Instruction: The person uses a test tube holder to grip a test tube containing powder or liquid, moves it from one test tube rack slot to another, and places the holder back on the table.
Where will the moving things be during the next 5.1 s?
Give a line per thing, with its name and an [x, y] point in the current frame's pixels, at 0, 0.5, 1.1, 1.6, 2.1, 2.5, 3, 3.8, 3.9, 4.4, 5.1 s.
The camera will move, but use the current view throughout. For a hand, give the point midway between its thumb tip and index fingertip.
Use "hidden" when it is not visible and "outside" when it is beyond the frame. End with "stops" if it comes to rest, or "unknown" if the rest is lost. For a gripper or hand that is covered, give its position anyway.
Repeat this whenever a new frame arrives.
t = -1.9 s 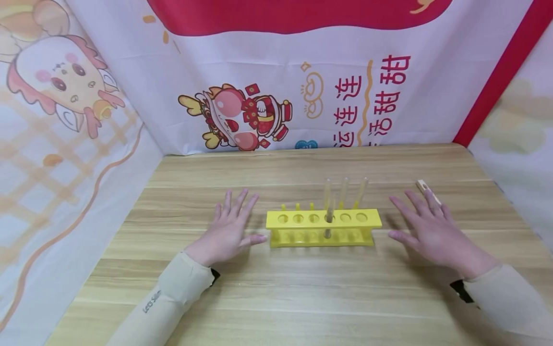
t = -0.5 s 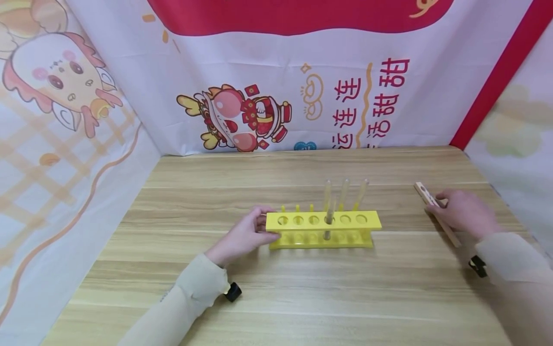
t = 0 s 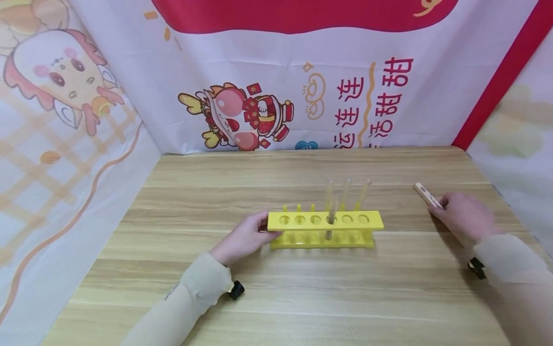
wooden test tube holder: [432, 201] [442, 195] [431, 166] [401, 164] hidden [356, 170] [344, 177] [335, 178] [336, 179] [336, 184] [336, 192]
right hand: [428, 212] [438, 206] [437, 179] [422, 181] [404, 187] [388, 191] [373, 194] [365, 198] [363, 198] [361, 202] [358, 210]

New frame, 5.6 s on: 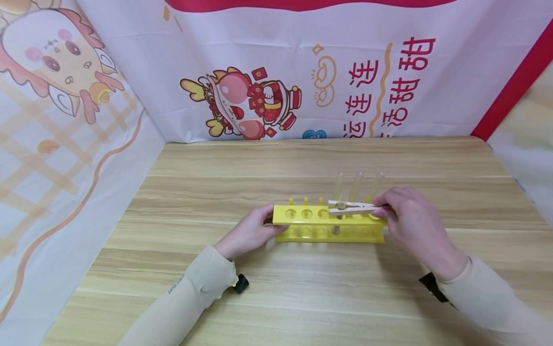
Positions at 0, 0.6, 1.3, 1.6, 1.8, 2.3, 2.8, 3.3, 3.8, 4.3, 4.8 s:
wooden test tube holder: [357, 207] [356, 208] [358, 204] [360, 200] [361, 197] [368, 186] [382, 174] [391, 171] [394, 172] [392, 177] [389, 182]
test tube with brown powder: [340, 209] [341, 208] [342, 204] [344, 199] [345, 196] [352, 185] [363, 174] [371, 170] [374, 171] [372, 176] [369, 182]
right hand: [369, 209] [368, 210] [369, 206] [373, 202] [374, 200] [382, 188] [398, 179] [408, 174] [411, 175] [408, 181] [403, 189]

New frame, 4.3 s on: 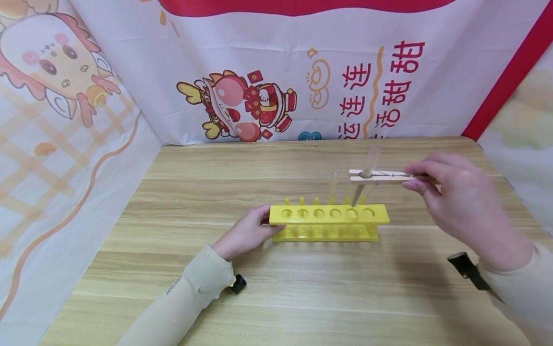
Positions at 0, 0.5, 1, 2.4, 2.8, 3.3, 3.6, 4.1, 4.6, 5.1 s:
wooden test tube holder: [385, 176] [381, 181] [378, 188] [371, 202] [369, 204] [368, 206] [368, 207] [367, 207] [369, 204] [372, 197]
test tube with brown powder: [365, 175] [363, 181] [360, 187] [355, 201] [354, 203] stops
right hand: [400, 179] [395, 187] [392, 193] [383, 206] [381, 208] [380, 209] [380, 209] [379, 209] [382, 208] [386, 202]

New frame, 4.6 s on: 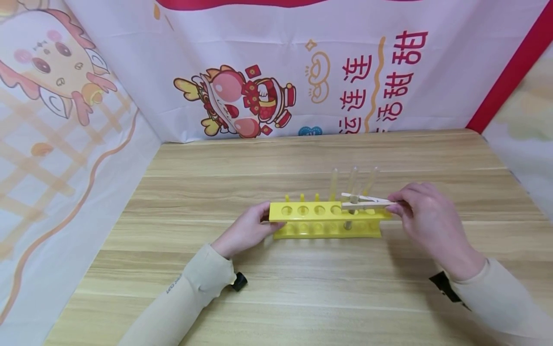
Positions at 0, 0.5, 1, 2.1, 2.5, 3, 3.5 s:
wooden test tube holder: [371, 201] [373, 194] [381, 181] [438, 144] [452, 154] [457, 172] [453, 183]
right hand: [384, 204] [387, 198] [395, 186] [442, 155] [452, 167] [455, 182] [451, 198]

